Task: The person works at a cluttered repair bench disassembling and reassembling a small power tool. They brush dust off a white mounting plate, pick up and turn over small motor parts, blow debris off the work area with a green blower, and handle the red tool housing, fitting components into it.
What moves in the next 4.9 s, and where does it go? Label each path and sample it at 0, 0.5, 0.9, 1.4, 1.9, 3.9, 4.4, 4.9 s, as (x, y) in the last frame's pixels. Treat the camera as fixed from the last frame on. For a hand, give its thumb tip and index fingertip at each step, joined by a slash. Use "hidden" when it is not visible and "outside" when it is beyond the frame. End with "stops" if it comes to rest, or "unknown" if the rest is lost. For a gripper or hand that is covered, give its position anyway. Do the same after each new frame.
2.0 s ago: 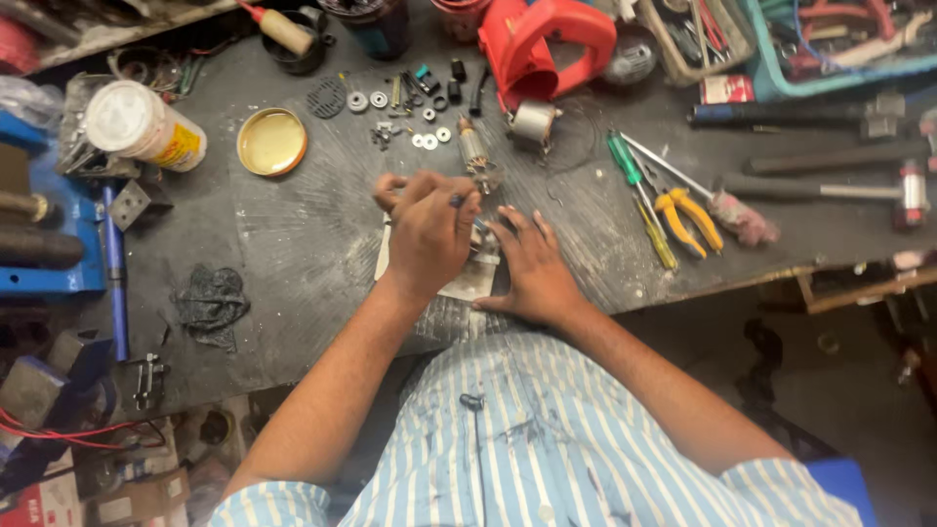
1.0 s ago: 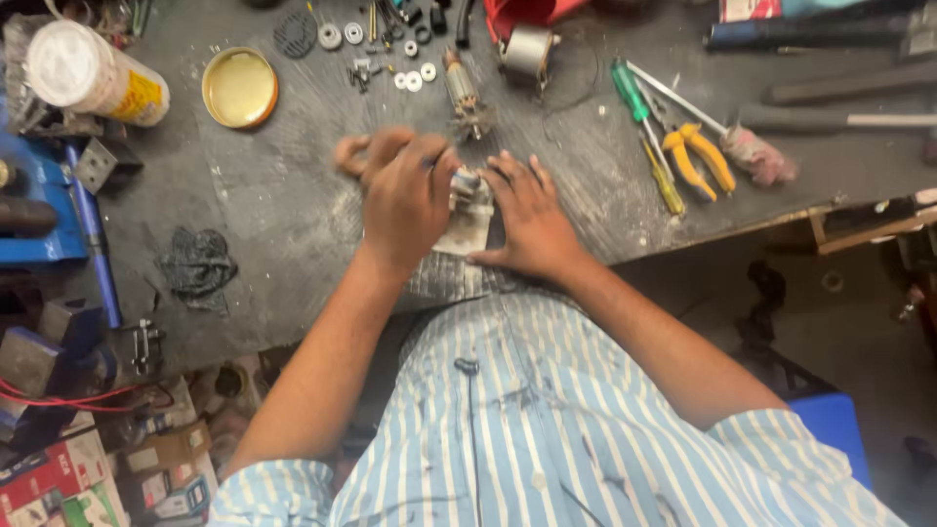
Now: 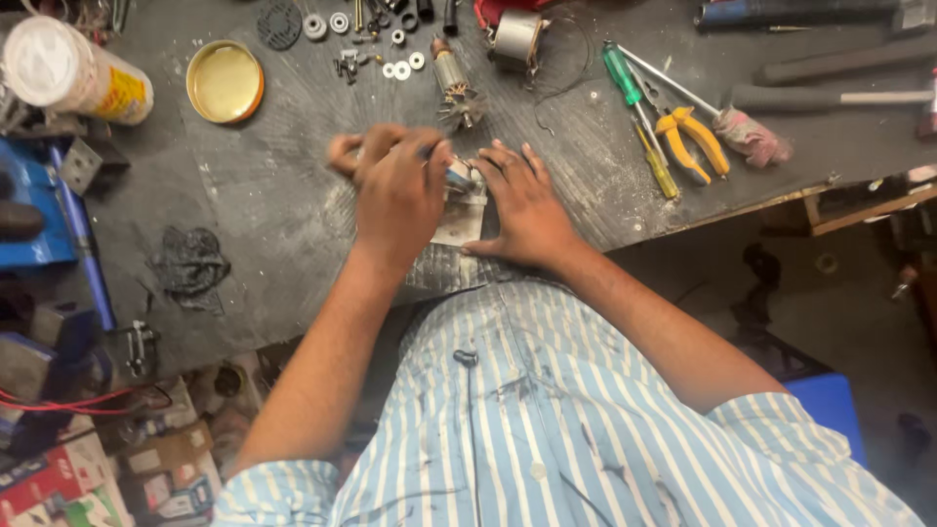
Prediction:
blue toothbrush: (447, 170) (409, 155) (416, 173) (341, 167) (215, 222) hidden (232, 184) (232, 184)
white mounting plate with guard: (452, 206) (452, 206) (452, 206) (452, 206) (420, 198) (439, 204) (439, 204) (427, 199)
green electric blower: hidden hidden hidden hidden hidden outside outside (778, 449)
left hand: (443, 142)/(435, 145) (396, 121)/(393, 134) (400, 156)/(397, 164) (325, 150)/(330, 165) (242, 199)/(263, 207) unknown
right hand: (468, 250)/(477, 159) (467, 250)/(477, 157) (469, 252)/(479, 158) (469, 252)/(478, 158) (476, 240)/(488, 152) outside outside (886, 454)/(853, 463)

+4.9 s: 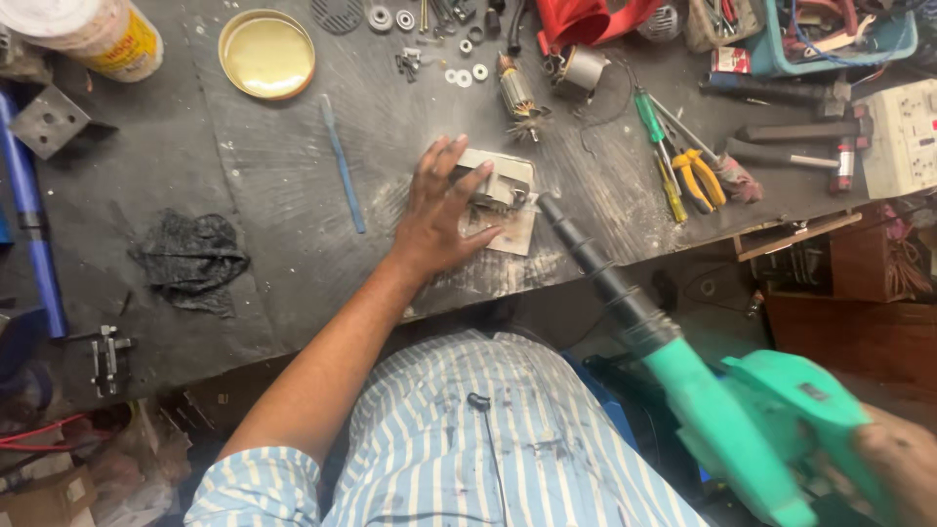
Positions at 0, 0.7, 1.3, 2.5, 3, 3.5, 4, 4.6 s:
white mounting plate with guard: (483, 201) (485, 199) (483, 200) (453, 205) (459, 202) (471, 199) (420, 217) (284, 250)
green electric blower: (754, 425) (746, 423) (759, 371) outside hidden hidden hidden hidden
left hand: (497, 234)/(488, 166) (499, 228)/(493, 171) (491, 228)/(493, 168) (475, 229)/(419, 165) (484, 225)/(415, 158) (518, 205)/(440, 147) (462, 216)/(377, 147) (266, 211)/(238, 192)
right hand: (842, 416)/(803, 430) (836, 403)/(809, 429) (838, 339)/(803, 356) outside unknown

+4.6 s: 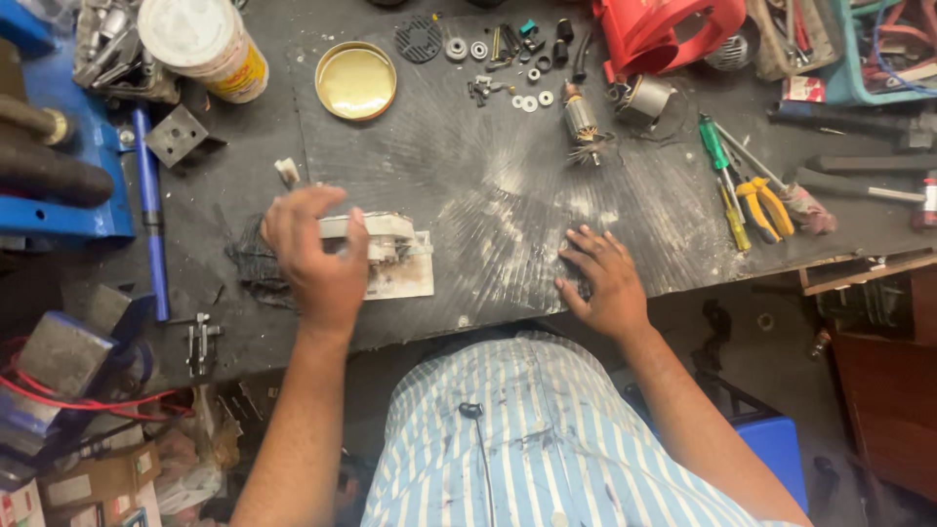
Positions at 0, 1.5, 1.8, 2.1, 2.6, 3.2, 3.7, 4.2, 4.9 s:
red motor housing: (662, 29) outside (806, 55) (623, 250) (618, 244) (619, 266) (603, 225) (606, 247) (617, 250)
red handle cover: (706, 15) (722, 8) (693, 133) (668, 233) (667, 238) (668, 267) (650, 190) (660, 241) (671, 256)
left hand: (358, 219)/(338, 201) (501, 277)/(509, 271) (504, 276)/(510, 272) (518, 281)/(509, 255) (591, 279)/(555, 203) (593, 269)/(577, 226) (594, 252)/(561, 208) (590, 266)/(571, 209) (593, 270)/(577, 214)
right hand: (559, 281)/(562, 253) (733, 5)/outside (847, 118)/(820, 85) (668, 215)/(654, 215) (653, 243)/(653, 188) (654, 238)/(653, 204) (633, 286)/(648, 255) (663, 208)/(664, 164) (657, 207)/(638, 187)

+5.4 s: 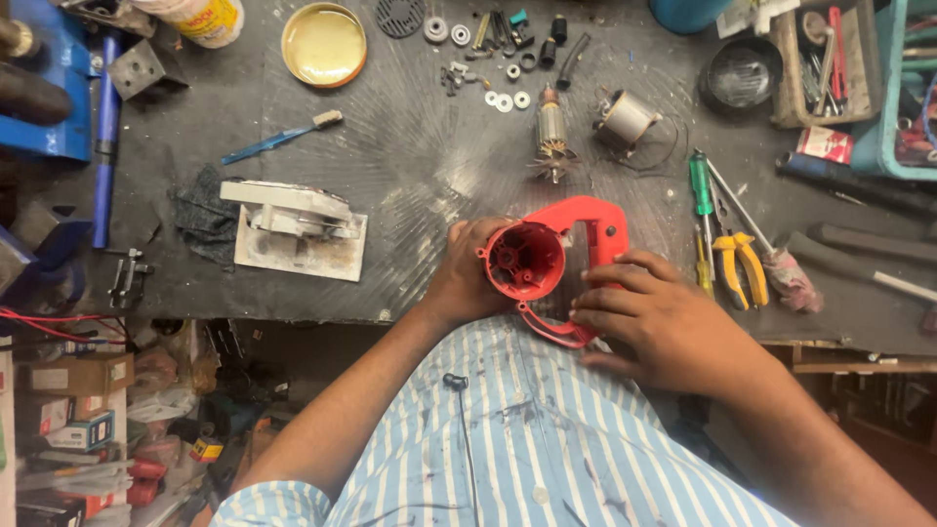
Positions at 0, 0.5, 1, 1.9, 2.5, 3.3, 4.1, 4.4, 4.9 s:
red motor housing: (549, 266) (553, 269) (548, 266) (547, 265) (548, 284) (529, 263) (550, 257) (541, 253) (541, 253)
red handle cover: (611, 249) (616, 254) (609, 267) (560, 319) (603, 285) (749, 180) stops
metal stator with wires: (627, 119) (627, 119) (627, 119) (627, 119) (627, 119) (627, 119) (627, 119) (647, 127) (564, 302)
left hand: (531, 293)/(513, 225) (531, 299)/(517, 230) (528, 295)/(514, 222) (543, 318)/(557, 290) (561, 351)/(558, 287) (529, 325)/(504, 303) (514, 274)/(486, 192) (509, 277)/(478, 184) (529, 379)/(537, 268)
right hand: (588, 354)/(579, 317) (607, 346)/(579, 323) (611, 340)/(639, 328) (550, 332)/(557, 311) (621, 293)/(603, 299) (576, 272)/(573, 239) (621, 152)/(679, 94) (623, 156)/(662, 103) (538, 321)/(598, 292)

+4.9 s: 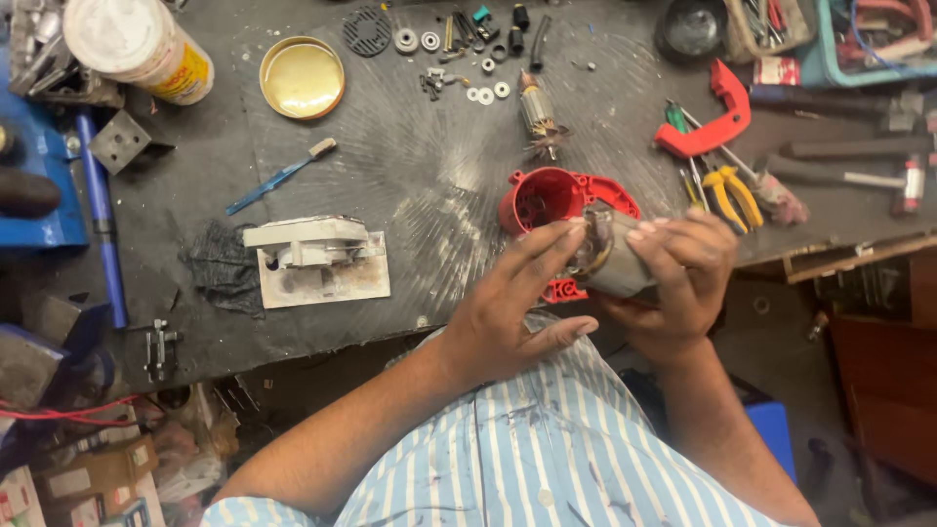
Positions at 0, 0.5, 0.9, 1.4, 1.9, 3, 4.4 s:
red motor housing: (561, 217) (561, 217) (561, 217) (577, 219) (589, 246) (612, 237) (591, 255)
metal stator with wires: (615, 255) (606, 307) (677, 124) (637, 52) stops
black cylindrical carbon brush holder: (515, 41) (515, 41) (515, 41) (515, 41) (515, 41) hidden (575, 275)
left hand: (594, 333)/(580, 232) (570, 371)/(588, 284) (528, 261)/(500, 172) (571, 252)/(519, 182) (542, 286)/(530, 212) (508, 56)/(491, 38) (565, 296)/(564, 261)
right hand: (582, 282)/(635, 241) (570, 318)/(625, 287) (654, 155)/(688, 114) (637, 166)/(652, 144) (594, 291)/(612, 204) (631, 275)/(625, 188) (610, 295)/(596, 207)

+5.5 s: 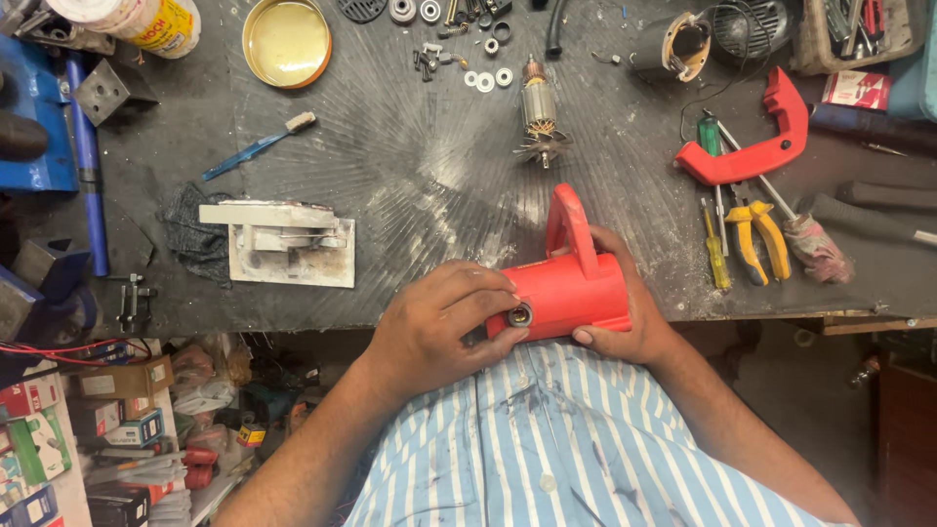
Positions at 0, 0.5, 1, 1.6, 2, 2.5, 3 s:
red motor housing: (562, 290) (559, 289) (557, 291) (556, 292) (550, 295) (555, 294) (554, 272)
left hand: (519, 332)/(508, 304) (517, 341)/(508, 284) (517, 327)/(520, 257) (538, 319)/(526, 268) (524, 320)/(522, 269) (520, 331)/(530, 266) (522, 333)/(527, 249)
right hand: (576, 338)/(583, 231) (576, 339)/(583, 230) (580, 343)/(587, 232) (578, 344)/(578, 239) (573, 346)/(576, 237) (577, 342)/(581, 234) (551, 329)/(585, 223)

